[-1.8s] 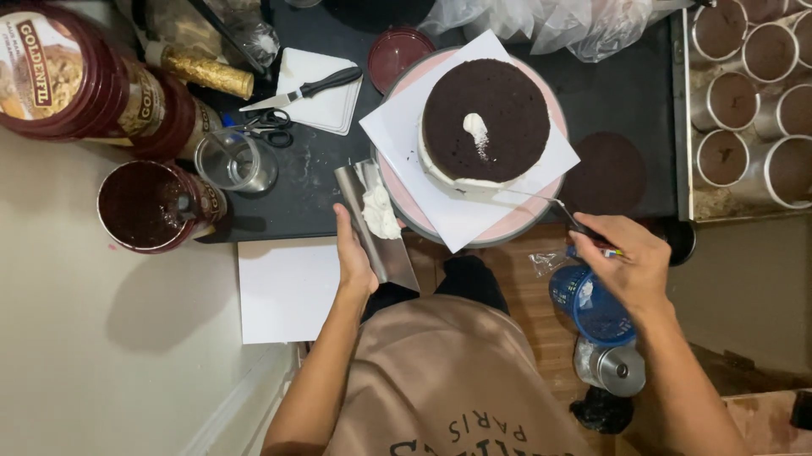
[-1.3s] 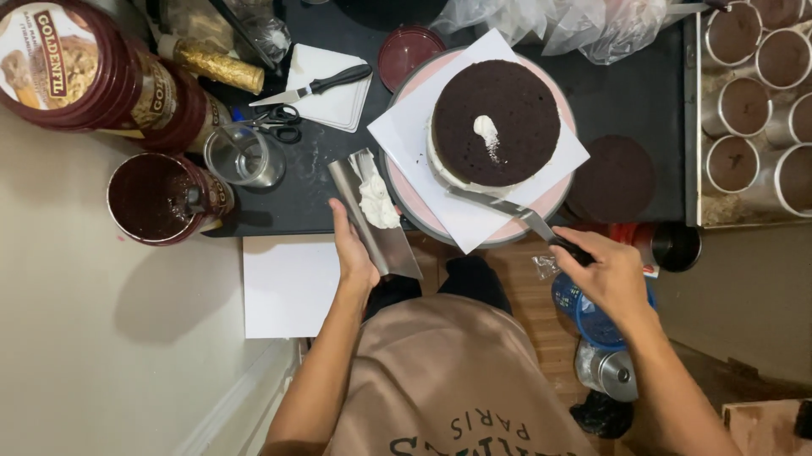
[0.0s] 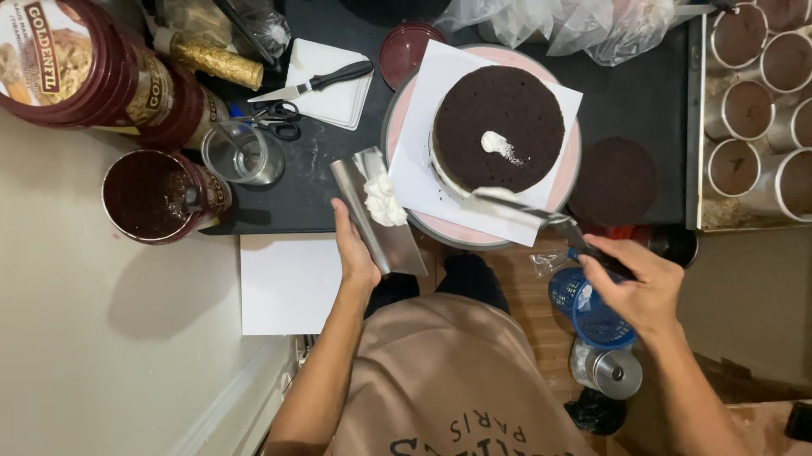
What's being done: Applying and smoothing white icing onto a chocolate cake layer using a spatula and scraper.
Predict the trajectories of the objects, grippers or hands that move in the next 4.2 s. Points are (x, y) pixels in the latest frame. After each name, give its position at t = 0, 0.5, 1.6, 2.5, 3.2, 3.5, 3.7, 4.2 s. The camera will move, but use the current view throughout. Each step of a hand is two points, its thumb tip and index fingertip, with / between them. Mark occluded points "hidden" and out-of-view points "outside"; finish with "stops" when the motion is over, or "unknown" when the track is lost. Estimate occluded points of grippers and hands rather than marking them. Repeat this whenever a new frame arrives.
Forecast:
large offset spatula with black handle: (561, 220) (545, 217) (566, 213) (578, 228) (555, 217) (569, 222) (546, 233) (550, 216)
metal bench scraper: (379, 215) (381, 217) (385, 224) (381, 220) (395, 232) (379, 220) (391, 225) (398, 229)
left hand: (334, 202)/(371, 187) (335, 202)/(374, 188) (336, 210)/(368, 201) (333, 208)/(372, 197) (348, 214)/(378, 200) (334, 207)/(374, 191) (344, 209)/(383, 195) (352, 212)/(382, 199)
right hand: (587, 254)/(595, 233) (571, 255)/(577, 238) (592, 246)/(599, 228) (610, 258)/(614, 245) (580, 252)/(588, 232) (596, 258)/(602, 236) (577, 268)/(583, 246) (579, 255)/(584, 237)

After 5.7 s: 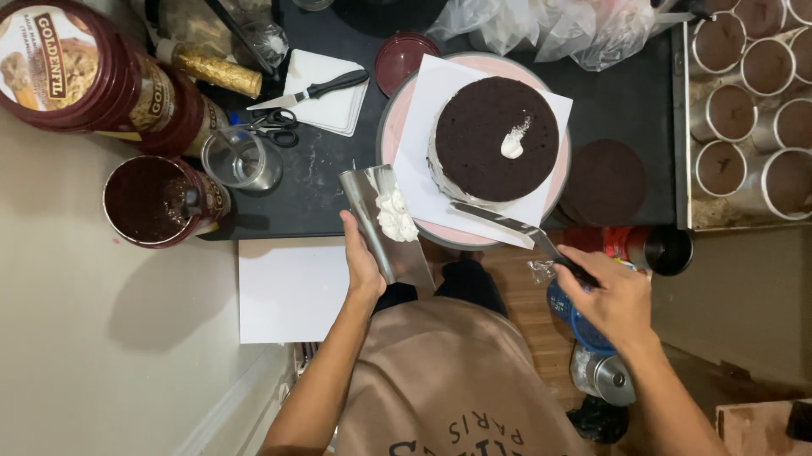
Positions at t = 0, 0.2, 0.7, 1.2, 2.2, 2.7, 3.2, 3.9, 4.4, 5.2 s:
large offset spatula with black handle: (530, 232) (526, 224) (624, 224) (520, 252) (578, 194) (582, 193) (582, 207) (537, 242) (564, 189) (556, 241)
metal bench scraper: (386, 228) (390, 229) (376, 218) (396, 211) (452, 244) (343, 219) (355, 226) (364, 231) (361, 224) (358, 227)
chocolate cake on white square board: (496, 141) (498, 140) (501, 144) (501, 144) (501, 144) (501, 144) (508, 153) (515, 150) stops
left hand: (342, 213)/(383, 197) (344, 214)/(383, 198) (334, 206)/(370, 194) (347, 207)/(377, 208) (399, 233)/(406, 249) (295, 200)/(342, 198) (318, 197)/(363, 229) (327, 202)/(371, 236) (324, 197)/(369, 228) (320, 200)/(366, 234)
right hand: (559, 265)/(566, 244) (554, 261)/(561, 241) (646, 264)/(657, 248) (566, 278)/(567, 262) (594, 240)/(607, 229) (601, 253)/(614, 226) (621, 252)/(625, 221) (586, 270)/(578, 239) (613, 218)/(607, 190) (600, 284)/(605, 257)

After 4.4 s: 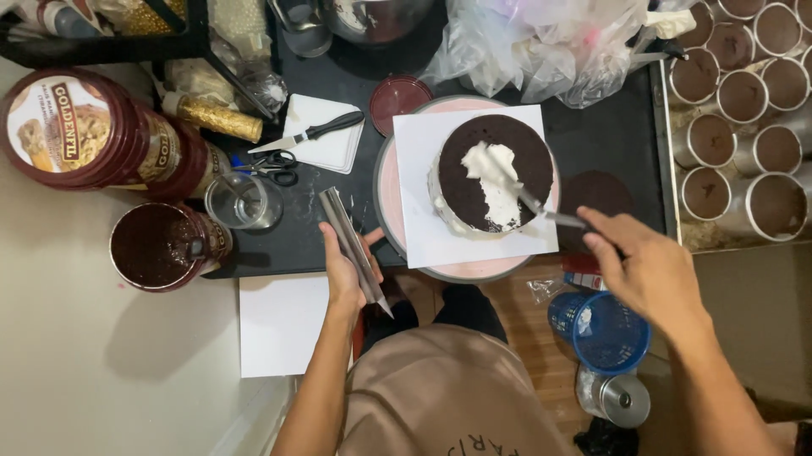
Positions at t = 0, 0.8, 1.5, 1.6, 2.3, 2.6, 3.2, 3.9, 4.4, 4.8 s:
large offset spatula with black handle: (543, 212) (540, 261) (531, 253) (518, 269) (591, 229) (558, 235) (541, 264) (534, 249) (522, 262) (582, 225)
metal bench scraper: (354, 250) (351, 253) (353, 254) (350, 251) (369, 266) (359, 255) (358, 253) (364, 264) stops
chocolate cake on white square board: (495, 175) (494, 173) (489, 173) (487, 175) (484, 175) (482, 176) (478, 175) (480, 182) (482, 182) (487, 179)
left hand: (318, 226)/(362, 254) (314, 229)/(358, 259) (318, 234)/(361, 263) (314, 232)/(359, 259) (334, 239)/(378, 236) (322, 236)/(360, 223) (320, 236)/(362, 227) (326, 240)/(377, 248) (338, 240)/(379, 239) (337, 240)/(387, 248)
right hand: (590, 237)/(583, 211) (584, 301)/(586, 275) (578, 282)/(576, 254) (568, 293)/(562, 264) (632, 265)/(636, 238) (602, 265)/(599, 240) (588, 289)/(585, 260) (577, 282)/(579, 258) (567, 287)/(564, 259) (622, 258)/(626, 234)

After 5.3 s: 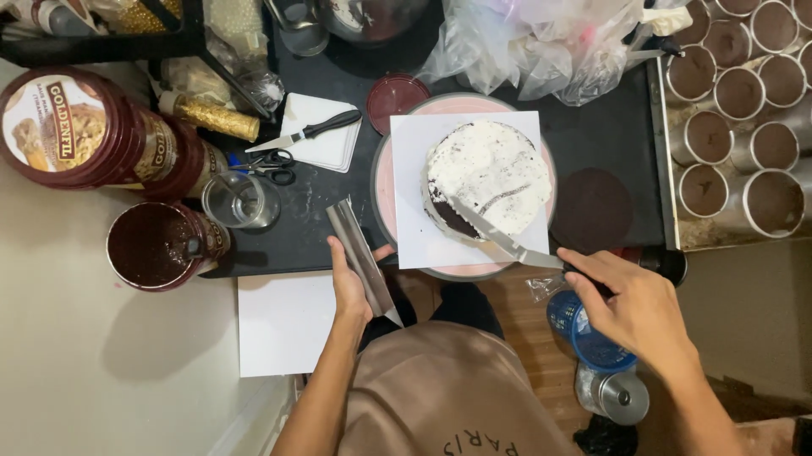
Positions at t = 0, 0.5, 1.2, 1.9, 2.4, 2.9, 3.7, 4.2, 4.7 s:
large offset spatula with black handle: (521, 255) (509, 250) (580, 201) (511, 202) (538, 238) (554, 241) (560, 219) (555, 221) (515, 259)
metal bench scraper: (363, 261) (379, 277) (351, 252) (356, 245) (352, 242) (375, 259) (379, 268) stops
left hand: (328, 239)/(375, 235) (347, 249)/(395, 249) (313, 234)/(352, 215) (314, 226)/(354, 209) (310, 227)/(350, 209) (331, 240)/(376, 234) (337, 245)/(378, 240) (335, 243)/(372, 236) (333, 247)/(371, 241)
right hand: (571, 276)/(566, 251) (549, 277)/(548, 249) (628, 227)/(627, 201) (563, 214)/(548, 189) (618, 249)/(578, 218) (618, 264)/(606, 241) (617, 249)/(613, 228) (612, 248)/(608, 225) (572, 277)/(565, 256)

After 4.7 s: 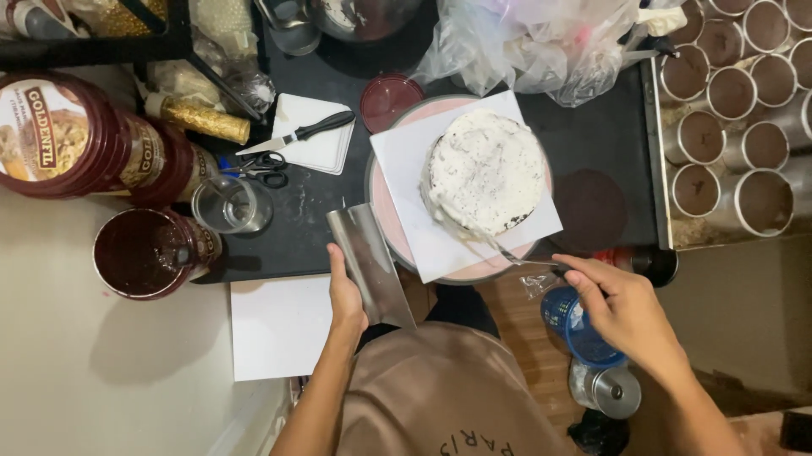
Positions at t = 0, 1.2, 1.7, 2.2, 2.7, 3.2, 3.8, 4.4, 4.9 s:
large offset spatula with black handle: (511, 258) (560, 200) (541, 176) (551, 184) (578, 193) (528, 257) (588, 235) (543, 263) (591, 244)
metal bench scraper: (370, 266) (385, 257) (390, 267) (386, 261) (362, 230) (358, 234) (360, 235) (378, 261) (361, 236)
left hand: (329, 247)/(368, 241) (345, 243)/(378, 240) (348, 251)/(380, 246) (343, 248)/(375, 244) (318, 221)/(355, 215) (316, 225)/(353, 220) (318, 228)/(353, 222) (339, 249)/(373, 244) (321, 230)/(352, 223)
right hand: (568, 276)/(561, 255) (605, 233)/(605, 209) (577, 199)/(577, 179) (594, 210)/(592, 189) (630, 219)/(630, 195) (578, 278)/(578, 255) (618, 273)/(629, 256) (576, 307)/(585, 283) (627, 281)/(636, 262)

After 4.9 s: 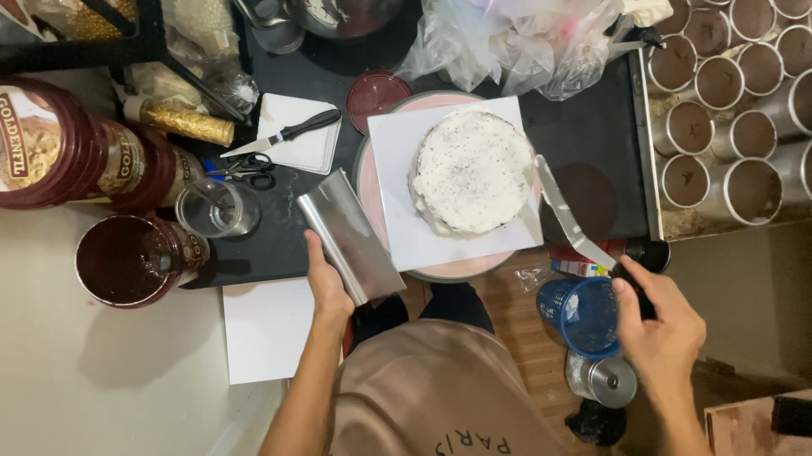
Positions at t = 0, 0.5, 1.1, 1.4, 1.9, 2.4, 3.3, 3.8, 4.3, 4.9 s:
large offset spatula with black handle: (581, 242) (507, 263) (526, 229) (513, 264) (584, 238) (494, 279) (766, 277) (697, 252) (656, 177) (695, 182)
metal bench scraper: (350, 238) (345, 232) (346, 233) (345, 233) (347, 237) (345, 257) (479, 280) (537, 277) (605, 321) (707, 267)
left hand: (308, 234)/(341, 225) (300, 227)/(334, 218) (302, 227)/(335, 219) (302, 226)/(338, 220) (305, 230)/(338, 223) (296, 254)/(332, 246) (445, 250)/(470, 258) (522, 249)/(543, 257) (560, 297)/(578, 295) (648, 277)/(668, 281)
right hand: (617, 279)/(626, 259) (567, 285)/(565, 259) (579, 252)/(573, 229) (568, 288)/(565, 261) (620, 280)/(628, 262) (547, 305)/(544, 278) (689, 308)/(654, 293) (652, 285)/(646, 269) (627, 205)/(644, 188) (659, 302)/(646, 269)

